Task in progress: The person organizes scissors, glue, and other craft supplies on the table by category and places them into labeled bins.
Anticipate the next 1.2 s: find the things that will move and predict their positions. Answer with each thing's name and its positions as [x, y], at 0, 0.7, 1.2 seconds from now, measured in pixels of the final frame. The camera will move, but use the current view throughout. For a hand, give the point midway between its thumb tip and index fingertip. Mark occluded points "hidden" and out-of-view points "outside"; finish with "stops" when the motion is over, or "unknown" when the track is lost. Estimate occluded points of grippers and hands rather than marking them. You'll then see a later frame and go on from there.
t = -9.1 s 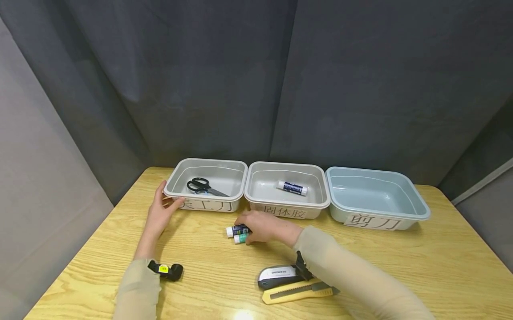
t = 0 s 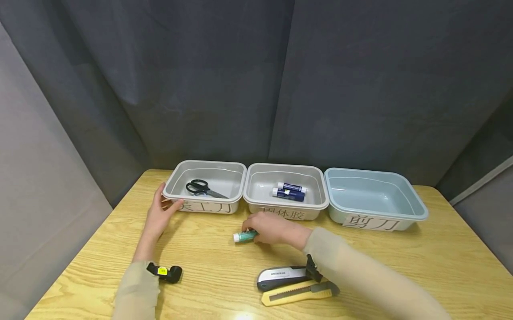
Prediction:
green glue stick: [247, 236] [264, 212] [279, 196]
right hand: [257, 235] [273, 213] [287, 196]

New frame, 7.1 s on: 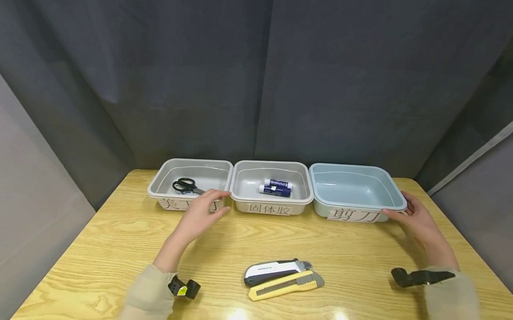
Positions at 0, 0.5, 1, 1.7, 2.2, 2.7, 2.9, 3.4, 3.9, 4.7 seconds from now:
black and white utility knife: [277, 270] [277, 270] [278, 269] [279, 262] [281, 260] [291, 245] [296, 235] [310, 217] [325, 196] [350, 184]
left hand: [239, 200] [270, 232] [275, 262] [276, 259] [279, 258] [289, 243] [294, 236] [307, 219] [319, 201] [343, 188]
right hand: [397, 198] [397, 199] [399, 200] [399, 199] [395, 195] [392, 194] [392, 194] [392, 193] [387, 192] [391, 192]

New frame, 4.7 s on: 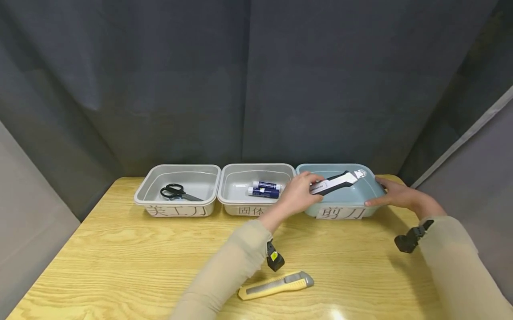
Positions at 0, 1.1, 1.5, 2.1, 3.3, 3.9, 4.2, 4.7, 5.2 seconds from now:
black and white utility knife: [335, 183] [336, 186] [332, 192] [328, 197] [332, 202] stops
left hand: [329, 187] [335, 188] [327, 193] [325, 192] [332, 195] [308, 233] [298, 256] [281, 289] [279, 275]

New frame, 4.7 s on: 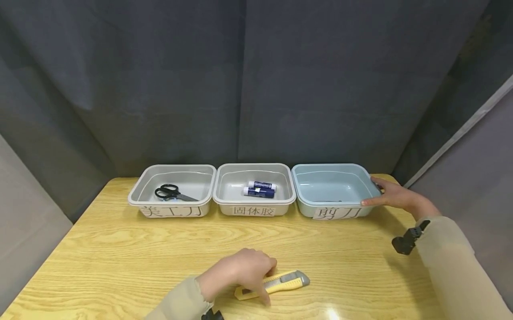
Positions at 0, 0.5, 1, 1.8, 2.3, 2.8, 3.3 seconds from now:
yellow utility knife: [273, 284] [278, 278] [295, 253] [309, 225] [315, 213] [321, 196] [324, 191]
left hand: [277, 288] [275, 274] [291, 251] [304, 228] [312, 217] [318, 200] [321, 193]

